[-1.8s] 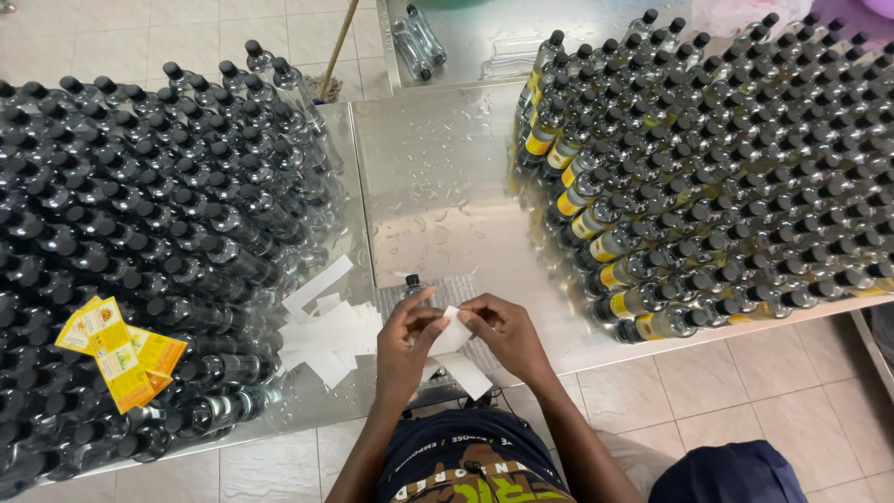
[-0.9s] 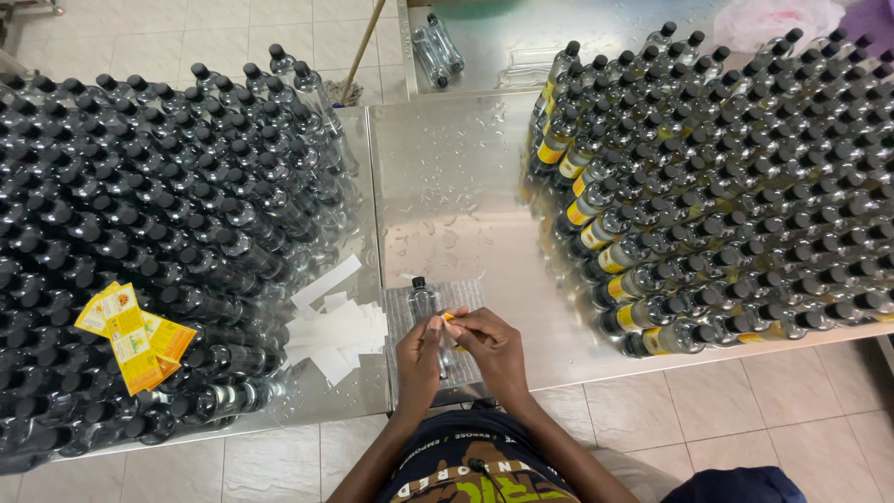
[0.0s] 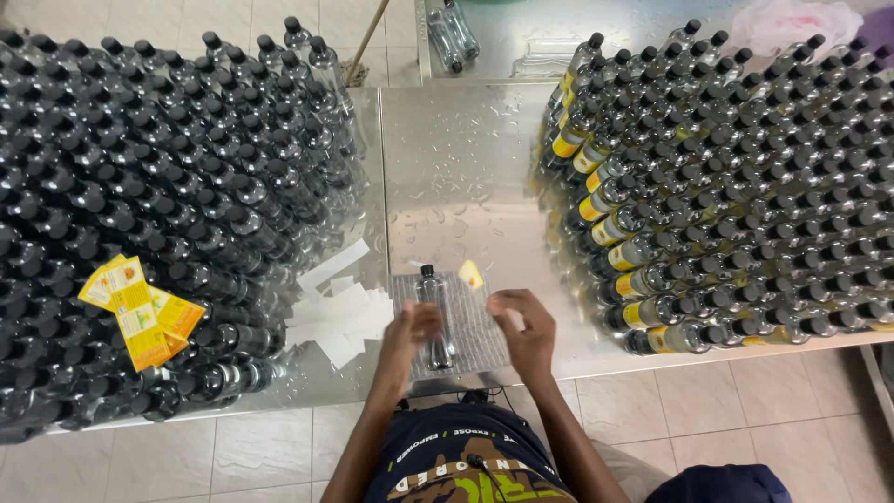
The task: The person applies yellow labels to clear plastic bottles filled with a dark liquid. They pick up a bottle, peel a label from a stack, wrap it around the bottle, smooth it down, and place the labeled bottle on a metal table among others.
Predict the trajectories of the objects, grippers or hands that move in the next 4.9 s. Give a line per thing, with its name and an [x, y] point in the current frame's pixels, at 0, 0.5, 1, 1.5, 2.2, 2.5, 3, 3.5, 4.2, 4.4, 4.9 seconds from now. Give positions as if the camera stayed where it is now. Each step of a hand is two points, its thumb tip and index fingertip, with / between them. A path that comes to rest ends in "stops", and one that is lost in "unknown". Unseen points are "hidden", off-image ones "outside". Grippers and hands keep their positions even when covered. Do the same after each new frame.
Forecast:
clear bottle with black cap: [436, 316] [436, 316] [436, 316] [436, 316] [436, 316] [436, 316] [436, 316] [436, 316] [436, 316] [435, 310] [417, 345]
yellow label: [476, 281] [454, 304] [444, 303] [442, 343] [440, 322] [440, 321] [441, 321] [440, 322] [438, 323] [435, 323] [430, 345]
left hand: [408, 303]/[436, 308] [450, 308]/[447, 308] [439, 305]/[436, 308] [425, 342]/[415, 344] [427, 324]/[419, 325] [428, 324]/[420, 325] [427, 325]/[419, 325] [426, 326]/[418, 324] [447, 348]/[404, 328] [438, 357]/[400, 338] [365, 295]/[391, 275]
right hand: [488, 307]/[491, 304] [471, 359]/[461, 362] [480, 348]/[489, 317] [457, 342]/[461, 343] [442, 320]/[451, 321] [442, 320]/[452, 320] [442, 319]/[455, 317] [442, 321]/[453, 319] [439, 338]/[465, 321] [434, 351]/[467, 331] [447, 396]/[441, 368]

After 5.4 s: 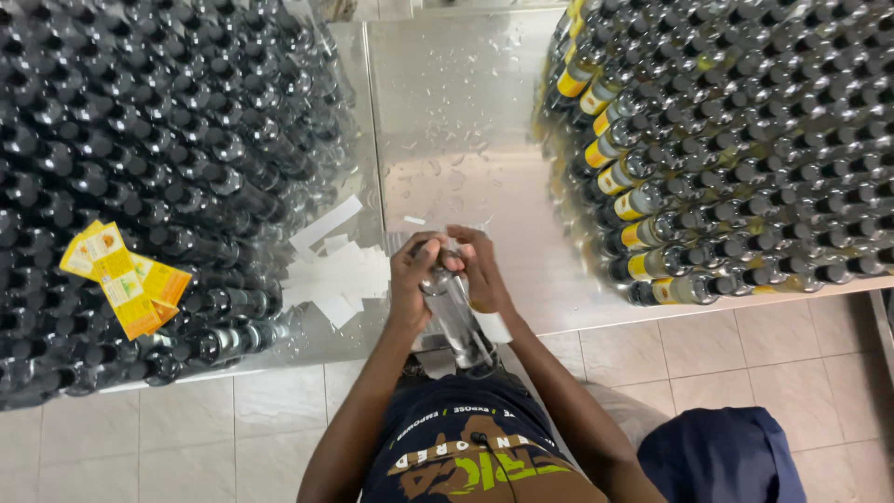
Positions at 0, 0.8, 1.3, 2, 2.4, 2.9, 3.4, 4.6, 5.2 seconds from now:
clear bottle with black cap: [454, 310] [440, 268] [451, 271] [427, 269] [433, 274] [437, 271] [445, 273] [560, 186] [585, 100]
yellow label: [472, 300] [450, 269] [463, 273] [430, 280] [440, 283] [442, 291] [448, 292] [550, 197] [573, 112]
left hand: [434, 243]/[444, 241] [418, 226]/[415, 233] [394, 215]/[401, 224] [393, 228]/[426, 230] [410, 236]/[428, 235] [401, 226]/[436, 236] [389, 241]/[419, 239] [401, 333]/[395, 306] [309, 374]/[305, 357]
right hand: [471, 241]/[452, 225] [433, 286]/[460, 224] [468, 317]/[493, 263] [443, 327]/[447, 286] [435, 340]/[466, 289] [453, 326]/[464, 284] [455, 329]/[475, 288] [525, 202]/[560, 194] [543, 122]/[593, 119]

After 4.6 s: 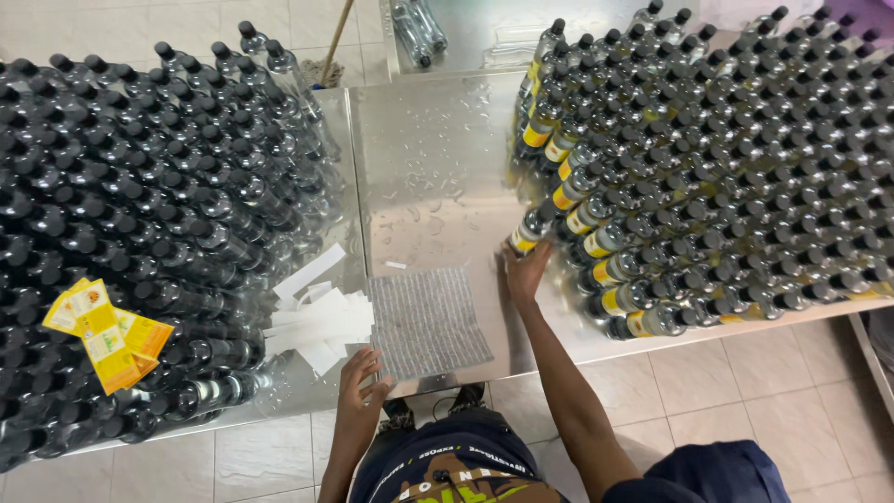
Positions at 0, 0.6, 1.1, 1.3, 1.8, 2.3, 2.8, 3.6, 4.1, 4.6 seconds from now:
clear bottle with black cap: [534, 228] [553, 149] stops
yellow label: [525, 239] [543, 160] stops
clear bottle with black cap: hidden hidden [270, 217] [244, 249] [303, 248] [432, 315] stops
yellow label: [103, 337] [103, 337] [103, 337] [108, 342] [128, 333] [64, 332] [365, 286] [446, 290] [448, 299] [454, 304]
left hand: [385, 378]/[380, 351] [292, 425]/[289, 408] [102, 368]/[66, 367] [120, 355]/[75, 355] [140, 350]/[109, 348] [81, 356]/[68, 362] [361, 323]/[359, 309] [429, 288]/[433, 282] [430, 294]/[437, 288] [443, 306]/[446, 288]
right hand: [503, 244]/[536, 235] [518, 170]/[562, 166] [305, 256]/[309, 234] [230, 264]/[245, 223] [281, 266]/[316, 233] [420, 304]/[437, 308] [425, 290]/[419, 275] [450, 294]/[452, 269] [435, 309]/[445, 279] [448, 300]/[449, 289]

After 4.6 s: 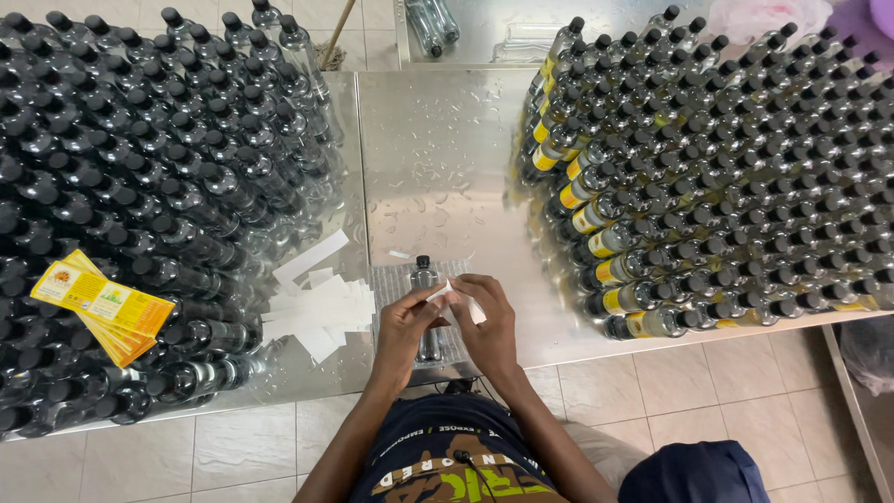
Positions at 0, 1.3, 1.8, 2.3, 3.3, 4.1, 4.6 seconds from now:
yellow label: [455, 298] [441, 293] [450, 320] [450, 296] [410, 299] [472, 293] [456, 306]
white label backing strip: [455, 298] [441, 293] [451, 320] [451, 296] [294, 311] [313, 301] [313, 301]
left hand: [444, 299]/[448, 281] [418, 288]/[416, 273] [450, 300]/[436, 271] [440, 319]/[458, 308] [243, 313]/[250, 302] [324, 312]/[290, 300] [450, 305]/[443, 288]
right hand: [450, 294]/[451, 282] [476, 311]/[475, 316] [469, 308]/[467, 303] [473, 306]/[467, 305] [467, 300]/[458, 303] [497, 295]/[488, 290] [470, 296]/[463, 289]

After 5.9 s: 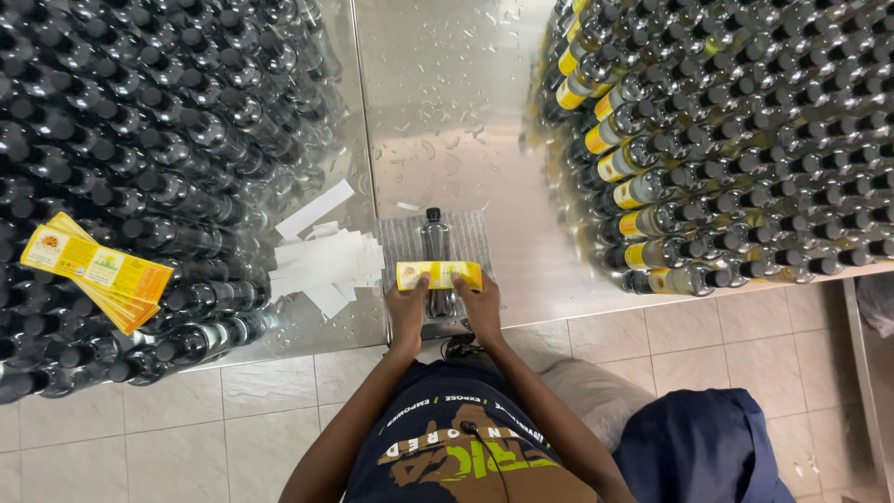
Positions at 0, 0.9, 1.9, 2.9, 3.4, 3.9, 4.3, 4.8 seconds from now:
clear bottle with black cap: [437, 260] [437, 260] [437, 260] [437, 260] [437, 260] [441, 257] [428, 278] [442, 286]
yellow label: [439, 275] [440, 267] [437, 270] [437, 269] [436, 269] [441, 268] [437, 277] [457, 281]
left hand: [430, 274]/[425, 280] [430, 269]/[427, 274] [430, 270]/[425, 274] [429, 271]/[425, 273] [440, 270]/[425, 270] [444, 310]/[413, 280] [385, 258]/[406, 247] [420, 211]/[427, 207]
right hand: [451, 276]/[458, 275] [446, 267]/[459, 264] [447, 268]/[458, 266] [448, 267]/[458, 263] [441, 273]/[460, 268] [437, 298]/[465, 278] [445, 318]/[449, 289] [511, 254]/[507, 228]

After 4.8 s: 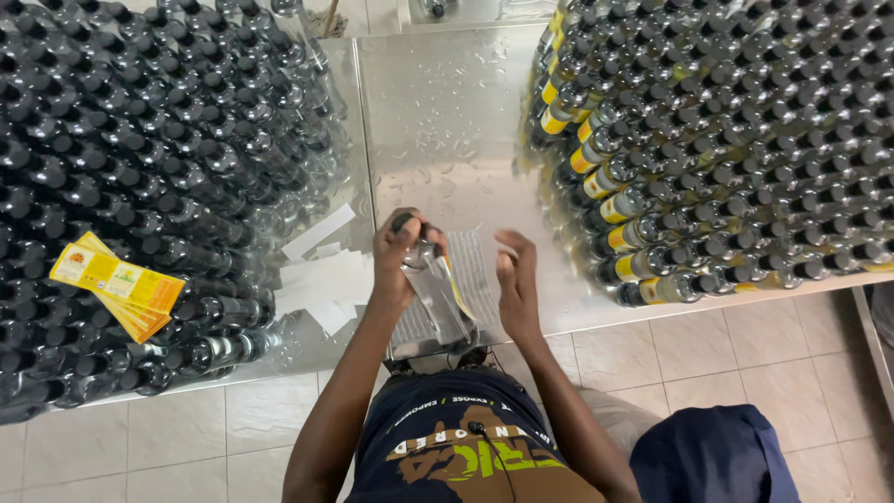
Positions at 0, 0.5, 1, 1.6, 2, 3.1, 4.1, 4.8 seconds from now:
clear bottle with black cap: [436, 286] [453, 286] [447, 258] [457, 266] [425, 270] [439, 269] [506, 243] [549, 217]
yellow label: [453, 286] [463, 311] [458, 258] [436, 286] [416, 283] [445, 282] [504, 257] [540, 225]
left hand: [416, 221]/[423, 219] [445, 224]/[446, 223] [443, 214]/[433, 214] [384, 200]/[404, 189] [420, 238]/[424, 231] [420, 236]/[445, 240] [502, 290]/[486, 241] [470, 314]/[468, 294]
right hand: [502, 259]/[499, 237] [462, 265]/[463, 207] [442, 265]/[472, 196] [484, 321]/[472, 297] [444, 322]/[428, 312] [450, 320]/[447, 284] [498, 293]/[489, 284] [525, 238]/[552, 221]

